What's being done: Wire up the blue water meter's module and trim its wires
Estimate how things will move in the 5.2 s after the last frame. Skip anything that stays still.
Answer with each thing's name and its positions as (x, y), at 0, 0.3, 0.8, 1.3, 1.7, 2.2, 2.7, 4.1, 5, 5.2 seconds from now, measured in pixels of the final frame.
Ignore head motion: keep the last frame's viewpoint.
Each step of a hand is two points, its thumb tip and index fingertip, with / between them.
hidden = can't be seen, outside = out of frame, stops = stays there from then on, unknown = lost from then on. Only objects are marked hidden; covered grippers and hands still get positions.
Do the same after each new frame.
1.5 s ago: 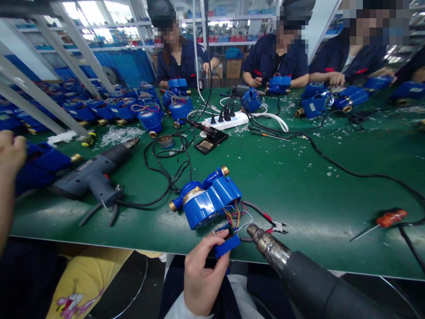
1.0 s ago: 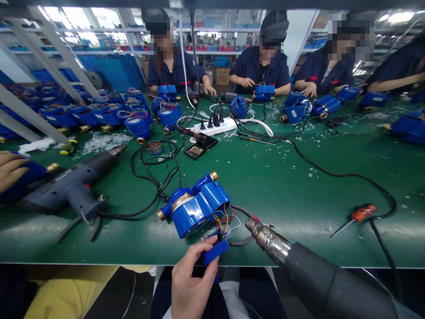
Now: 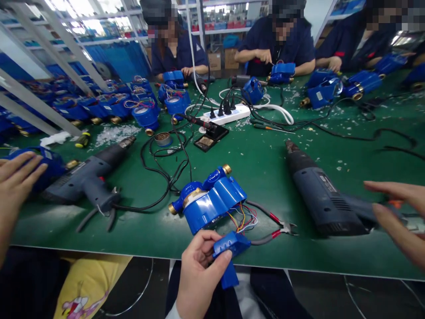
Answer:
right hand: (362, 207)/(353, 188) (249, 227)/(245, 225) (273, 210)/(270, 220) (248, 230)/(238, 230) (247, 219)/(245, 229) (242, 229)/(240, 230) (267, 210)/(266, 215) (258, 224)/(252, 225) (246, 228)/(251, 237) (256, 219)/(255, 225)

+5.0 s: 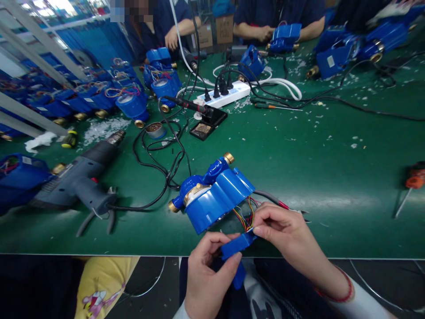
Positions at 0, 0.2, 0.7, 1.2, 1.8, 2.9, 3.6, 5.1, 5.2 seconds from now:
small blue wired meter module: (236, 247) (236, 247) (238, 237) (250, 232) (258, 239) (259, 236) (259, 235) (257, 241) (259, 242)
left hand: (236, 251)/(229, 246) (236, 252)/(229, 247) (248, 254)/(243, 221) (245, 228)/(253, 223) (241, 225)/(254, 226) (242, 227)/(255, 229) (242, 227)/(253, 229) (245, 232)/(254, 233) (246, 229)/(255, 230)
right hand: (255, 223)/(262, 232) (267, 212)/(266, 219) (256, 228)/(254, 238) (258, 218)/(258, 222) (259, 223)/(258, 224) (263, 227)/(260, 223) (281, 212)/(282, 225) (260, 216)/(259, 223) (260, 216)/(261, 227)

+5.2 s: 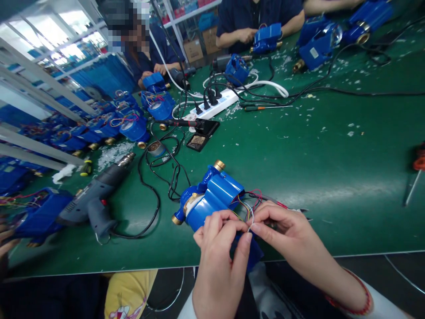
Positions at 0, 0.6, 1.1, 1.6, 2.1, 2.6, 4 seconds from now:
left hand: (241, 234)/(249, 234) (245, 227)/(250, 232) (245, 224)/(250, 237) (241, 223)/(247, 232) (238, 223)/(246, 227) (234, 224)/(243, 228) (235, 228)/(242, 237)

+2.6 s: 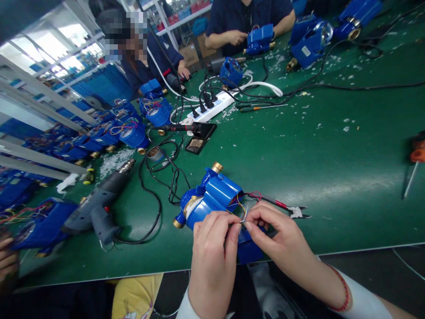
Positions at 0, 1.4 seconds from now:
left hand: (233, 225)/(242, 228) (234, 229)/(242, 238)

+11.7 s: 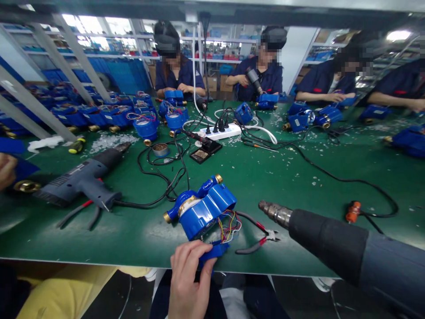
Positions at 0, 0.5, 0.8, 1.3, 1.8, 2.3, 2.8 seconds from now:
small blue wired meter module: (214, 253) (215, 251) (216, 252) (218, 248) (225, 242) (227, 249) (223, 251)
left hand: (208, 256)/(210, 250) (211, 253)/(212, 242) (209, 255)/(215, 242) (219, 247)/(221, 234) (223, 231)/(227, 237) (215, 229)/(221, 234) (211, 245)/(220, 236)

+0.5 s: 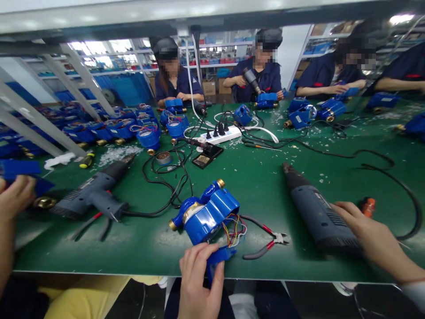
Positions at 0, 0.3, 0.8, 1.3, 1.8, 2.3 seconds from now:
dark gray heat gun: (317, 214) (313, 207) stops
small blue wired meter module: (220, 257) (221, 258) (222, 255) (229, 247) (231, 255) (227, 257)
left hand: (216, 259)/(216, 248) (214, 261)/(219, 248) (223, 253)/(224, 240) (226, 236)/(230, 243) (218, 235)/(225, 240) (215, 252)/(224, 242)
right hand: (346, 223)/(325, 209) (362, 218)/(341, 192) (239, 236)/(238, 247) (239, 242)/(240, 250) (243, 245)/(243, 254) (231, 242)/(228, 244)

